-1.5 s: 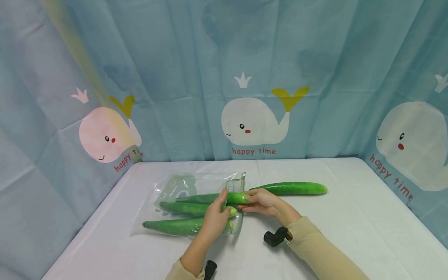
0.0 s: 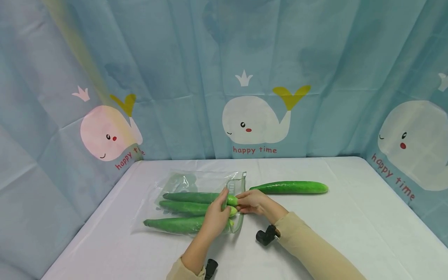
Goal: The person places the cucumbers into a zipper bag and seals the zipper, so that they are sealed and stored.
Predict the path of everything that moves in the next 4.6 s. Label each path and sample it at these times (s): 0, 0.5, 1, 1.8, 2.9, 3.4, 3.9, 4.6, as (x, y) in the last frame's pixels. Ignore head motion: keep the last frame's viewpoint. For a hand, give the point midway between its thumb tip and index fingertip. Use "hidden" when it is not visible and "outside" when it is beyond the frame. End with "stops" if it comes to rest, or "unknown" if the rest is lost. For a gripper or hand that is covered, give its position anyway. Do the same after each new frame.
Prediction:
right hand: (231, 202) (232, 202) (244, 202) (276, 190) (305, 181) (304, 184) (302, 188) (303, 189)

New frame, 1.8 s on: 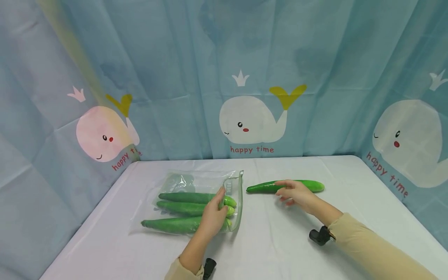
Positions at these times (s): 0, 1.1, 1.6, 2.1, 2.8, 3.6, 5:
green cucumber: (286, 185) (286, 185) (286, 185) (286, 186) (286, 186) (285, 185) (262, 190)
right hand: (273, 189) (302, 180) (301, 183) (299, 187) (300, 188) (303, 189) (276, 192)

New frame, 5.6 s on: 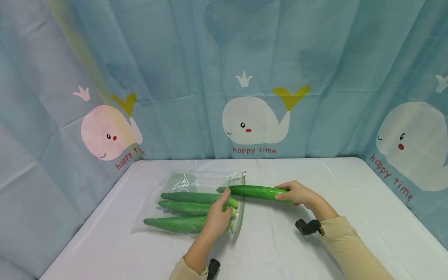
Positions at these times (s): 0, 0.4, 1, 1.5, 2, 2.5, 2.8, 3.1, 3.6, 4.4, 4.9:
green cucumber: (256, 192) (253, 193) (243, 191) (238, 191) (234, 190) (231, 188) (229, 188) (226, 188) (221, 186) (214, 185) (209, 187)
right hand: (271, 194) (268, 195) (256, 194) (251, 194) (248, 194) (246, 192) (244, 192) (243, 191) (244, 187) (238, 187) (237, 187)

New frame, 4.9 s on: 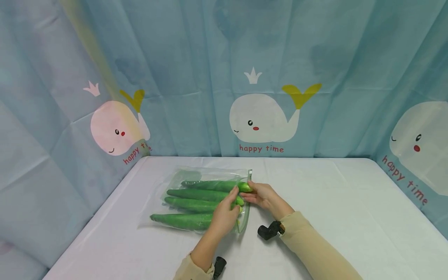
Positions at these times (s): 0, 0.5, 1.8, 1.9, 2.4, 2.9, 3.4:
left hand: (234, 198) (236, 199) (232, 188) (232, 180) (241, 170) (240, 169) (242, 167)
right hand: (243, 185) (239, 190) (246, 179) (246, 178) (243, 175) (241, 177) (241, 185)

